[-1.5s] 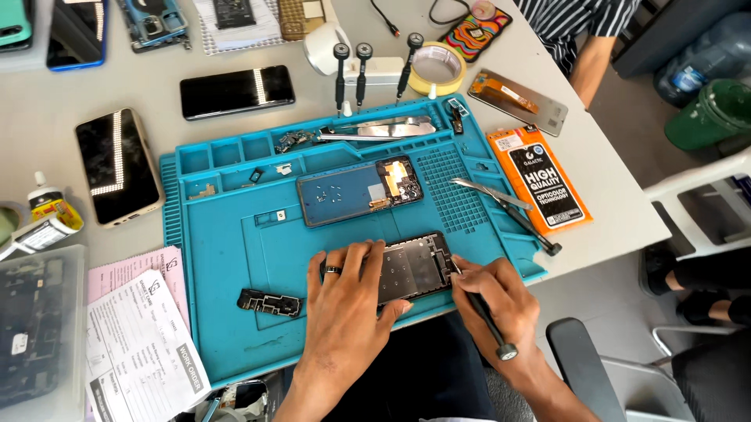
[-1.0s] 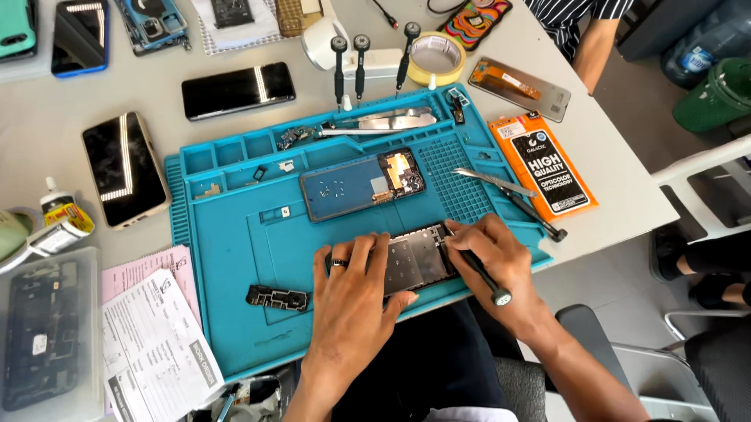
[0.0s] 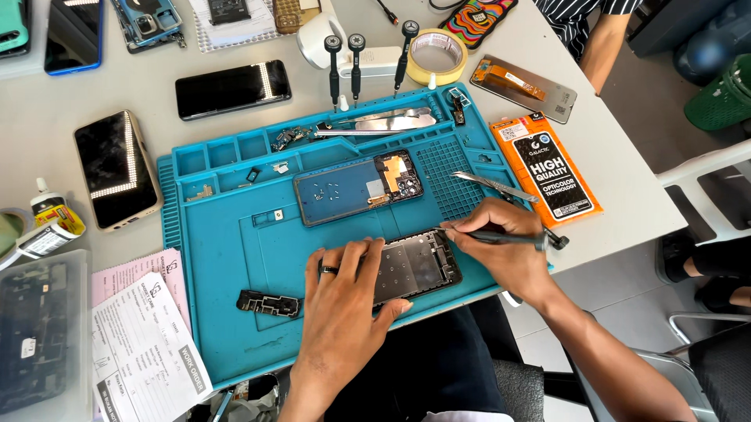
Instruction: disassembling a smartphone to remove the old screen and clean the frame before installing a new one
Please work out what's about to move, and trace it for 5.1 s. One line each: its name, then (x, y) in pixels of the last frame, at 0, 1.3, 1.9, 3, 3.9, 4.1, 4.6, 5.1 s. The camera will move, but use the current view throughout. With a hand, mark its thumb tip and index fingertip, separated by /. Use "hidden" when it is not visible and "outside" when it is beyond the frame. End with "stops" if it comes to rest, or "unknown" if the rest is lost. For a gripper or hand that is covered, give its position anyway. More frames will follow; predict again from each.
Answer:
black precision screwdriver: (495, 237) (497, 230) (490, 231) (493, 237) (490, 283) (472, 280) (482, 309) (478, 304)
right hand: (449, 231)/(461, 237) (452, 230)/(456, 232) (443, 230)/(453, 232) (438, 233)/(448, 237) (454, 253)/(464, 266) (445, 256)/(451, 261) (449, 272)/(460, 283) (449, 270)/(460, 281)

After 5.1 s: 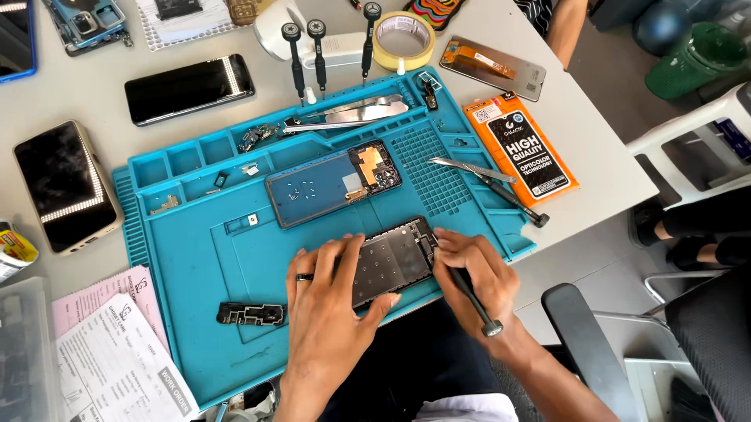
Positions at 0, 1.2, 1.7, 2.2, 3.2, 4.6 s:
black smartphone frame with metal plate: (371, 267) (369, 270) (367, 269) (372, 269) (380, 267) (388, 283)
black precision screwdriver: (467, 291) (466, 290) (463, 286) (482, 310) (484, 321) (440, 236)
left hand: (394, 293)/(362, 239) (392, 294)/(359, 241) (393, 296)/(360, 243) (393, 295)/(360, 243) (396, 290)/(362, 237) (392, 335)/(360, 233)
right hand: (435, 260)/(447, 270) (432, 251)/(439, 258) (432, 253)/(441, 261) (442, 269)/(452, 283) (449, 269)/(455, 285) (413, 264)/(429, 263)

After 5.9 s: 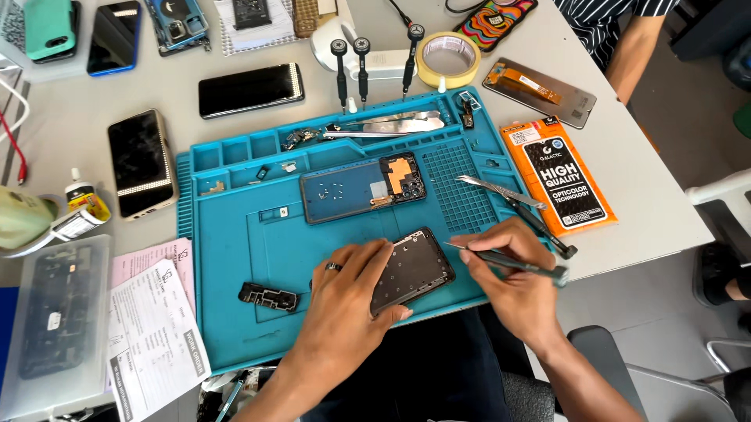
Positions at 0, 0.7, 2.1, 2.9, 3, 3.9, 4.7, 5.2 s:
black precision screwdriver: (508, 261) (487, 270) (481, 244) (488, 227) (485, 227) (485, 217) hidden hidden
left hand: (407, 313)/(390, 248) (406, 310)/(389, 253) (404, 310)/(389, 258) (405, 312)/(390, 258) (405, 311)/(389, 258) (401, 312)/(389, 258) (447, 332)/(400, 272) (443, 314)/(399, 270)
right hand: (462, 252)/(473, 251) (446, 251)/(455, 254) (436, 237)/(444, 240) (436, 228)/(448, 232) (432, 228)/(442, 229) (449, 238)/(447, 218) (459, 235)/(424, 222) (452, 232)/(412, 226)

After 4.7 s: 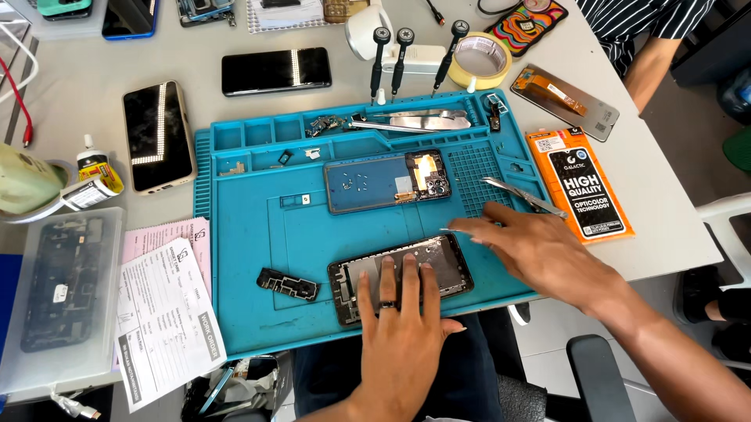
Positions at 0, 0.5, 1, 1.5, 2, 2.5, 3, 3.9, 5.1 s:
left hand: (465, 334)/(426, 270) (465, 315)/(424, 268) (459, 317)/(426, 270) (461, 316)/(428, 272) (458, 315)/(425, 271) (456, 316)/(427, 271) stops
right hand: (488, 238)/(454, 223) (480, 234)/(441, 225) (469, 228)/(424, 227) (488, 229)/(425, 233) (479, 228)/(413, 232) (465, 235)/(407, 236) (450, 239)/(396, 241) (455, 237)/(404, 238) (448, 240)/(391, 242)

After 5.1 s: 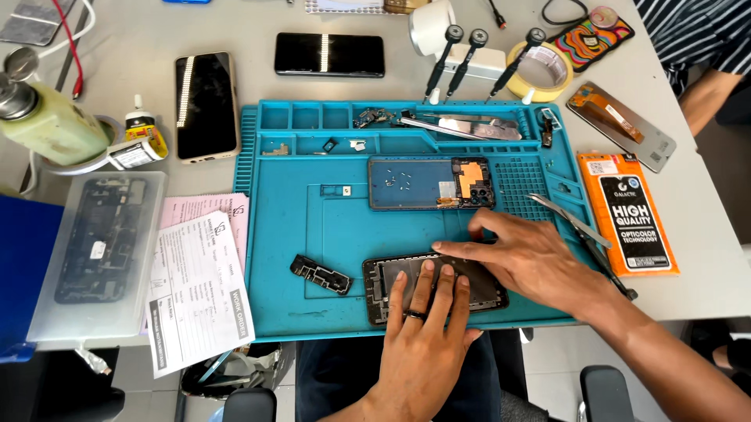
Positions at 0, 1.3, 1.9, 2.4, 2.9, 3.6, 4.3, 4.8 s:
left hand: (480, 330)/(462, 281) (481, 328)/(461, 280) (470, 329)/(459, 295) (462, 321)/(458, 309) (462, 322)/(457, 316) (465, 319)/(459, 312) stops
right hand: (487, 252)/(433, 246) (474, 256)/(418, 247) (469, 261)/(411, 251) (449, 261)/(392, 250) (442, 263)/(386, 252) (436, 264)/(381, 251) (428, 261)/(379, 250) (409, 262)/(364, 256)

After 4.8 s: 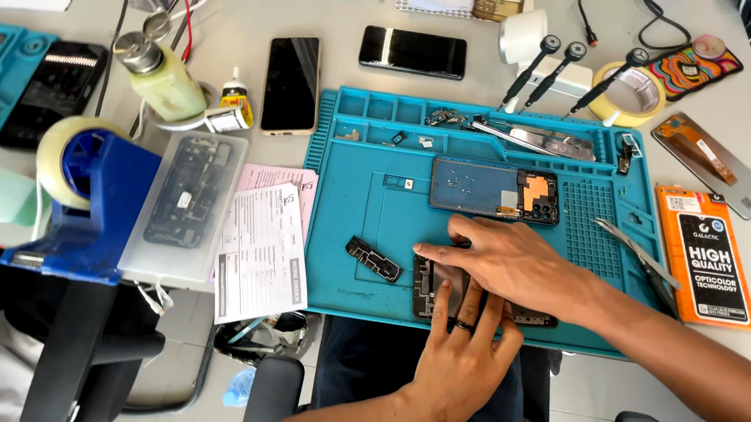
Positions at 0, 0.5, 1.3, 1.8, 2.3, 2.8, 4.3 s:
black smartphone frame with metal plate: (482, 291) (483, 290) (485, 291) (485, 290) (486, 293) (486, 290) (543, 318)
black precision screwdriver: (652, 280) hidden hidden hidden hidden (573, 226) hidden
left hand: (511, 324)/(504, 323) (506, 325)/(504, 318) (503, 324)/(503, 318) (502, 324)/(504, 320) (495, 320)/(503, 312) (512, 344)/(505, 311) (511, 351)/(547, 260)
right hand: (460, 262)/(419, 247) (441, 230)/(413, 250) (425, 237)/(410, 257) (418, 266)/(412, 277) (419, 290)/(424, 276) (552, 240)/(531, 227) (569, 275)/(553, 277)

